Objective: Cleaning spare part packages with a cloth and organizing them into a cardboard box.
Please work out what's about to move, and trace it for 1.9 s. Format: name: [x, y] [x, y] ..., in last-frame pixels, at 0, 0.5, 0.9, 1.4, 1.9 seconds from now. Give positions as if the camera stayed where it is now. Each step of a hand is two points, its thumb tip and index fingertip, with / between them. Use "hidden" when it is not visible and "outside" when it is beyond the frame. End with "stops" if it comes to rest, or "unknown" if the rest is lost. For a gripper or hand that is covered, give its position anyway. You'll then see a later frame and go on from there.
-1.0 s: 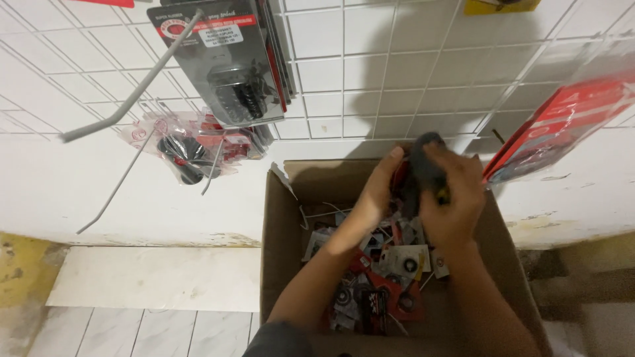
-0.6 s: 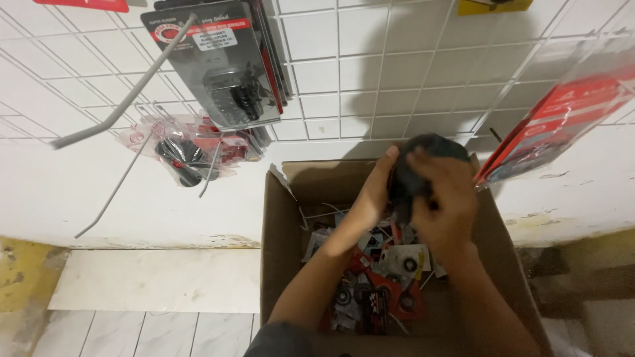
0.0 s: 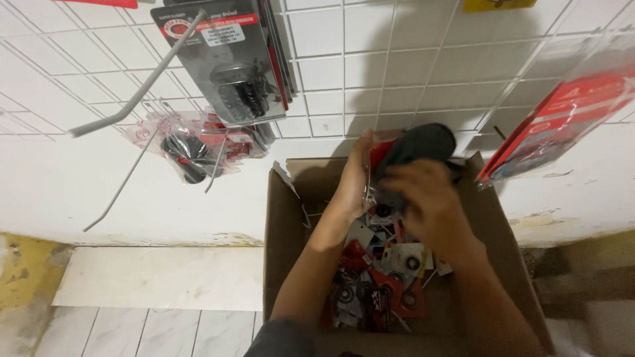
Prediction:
dark gray cloth: [419, 154] [418, 159] [415, 152] [414, 166] [429, 178]
red and clear plastic spare part package: [379, 164] [391, 172] [387, 182] [361, 159] [385, 167]
left hand: [366, 126]/[381, 134] [390, 140]/[399, 147] [392, 127]/[402, 122] [320, 128]/[372, 113] [353, 119]/[402, 120]
right hand: [415, 195]/[386, 181] [418, 169]/[417, 142] [416, 169]/[409, 142] [419, 196]/[394, 174] [432, 178]/[428, 158]

